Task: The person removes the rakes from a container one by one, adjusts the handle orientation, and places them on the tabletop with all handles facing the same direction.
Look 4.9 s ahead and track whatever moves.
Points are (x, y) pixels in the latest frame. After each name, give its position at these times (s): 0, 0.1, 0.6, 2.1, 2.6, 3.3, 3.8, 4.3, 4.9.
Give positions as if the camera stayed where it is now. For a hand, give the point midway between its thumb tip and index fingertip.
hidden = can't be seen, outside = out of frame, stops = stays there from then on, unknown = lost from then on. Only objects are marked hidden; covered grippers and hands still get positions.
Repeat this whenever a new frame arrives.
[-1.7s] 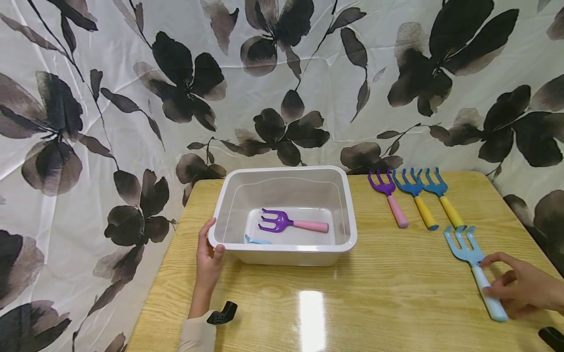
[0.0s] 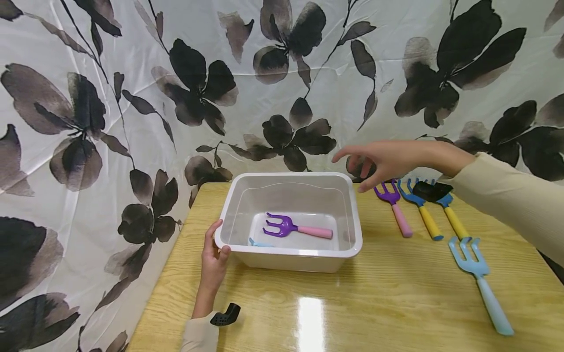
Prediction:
purple toy rake with pink handle: (298, 229) (298, 229) (298, 229) (296, 226) (290, 223) (289, 218) (291, 202) (312, 169) (376, 157)
right hand: (352, 177) (343, 177) (304, 191) (312, 228) (305, 223) (302, 218) (304, 205) (328, 174) (390, 166)

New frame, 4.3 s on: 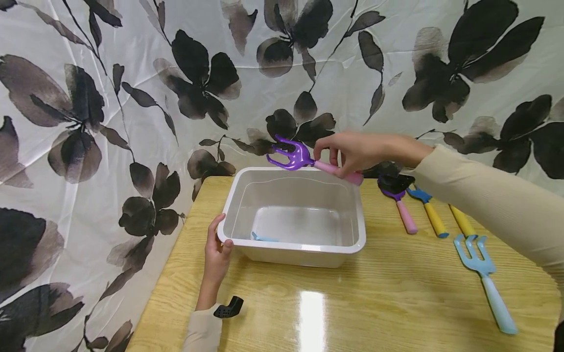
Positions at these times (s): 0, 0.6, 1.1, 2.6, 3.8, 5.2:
purple toy rake with pink handle: (316, 164) (383, 154) (427, 191) (456, 280) (448, 278) (448, 278)
right hand: (333, 170) (397, 162) (439, 198) (465, 286) (465, 279) (365, 177)

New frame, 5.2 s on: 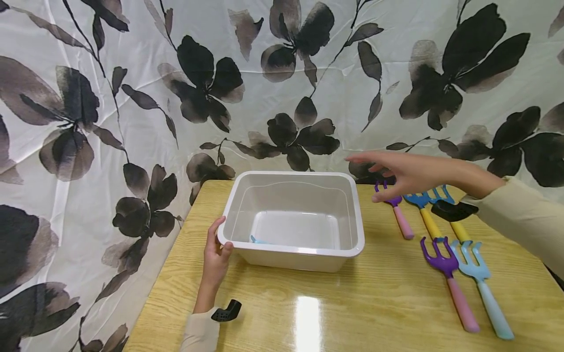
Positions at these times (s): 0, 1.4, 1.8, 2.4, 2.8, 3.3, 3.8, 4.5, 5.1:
light blue toy rake: (269, 243) (269, 243) (269, 243) (273, 242) (275, 241) (281, 230) (291, 205) (348, 172) (398, 184)
right hand: (365, 178) (284, 242) (286, 256) (286, 251) (289, 248) (292, 231) (303, 208) (360, 177) (409, 191)

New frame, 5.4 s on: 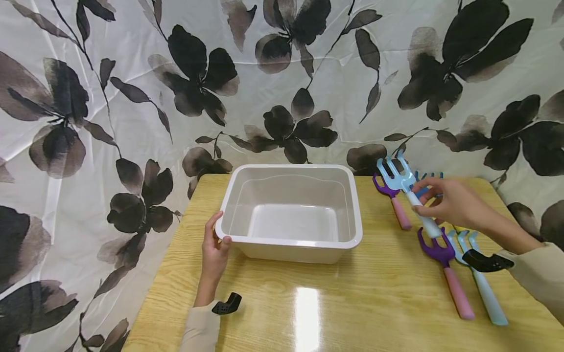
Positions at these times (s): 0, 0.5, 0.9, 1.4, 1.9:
light blue toy rake: (411, 196) (421, 232) (421, 252) (417, 262) hidden
right hand: (420, 203) (430, 238) (429, 259) (426, 269) unknown

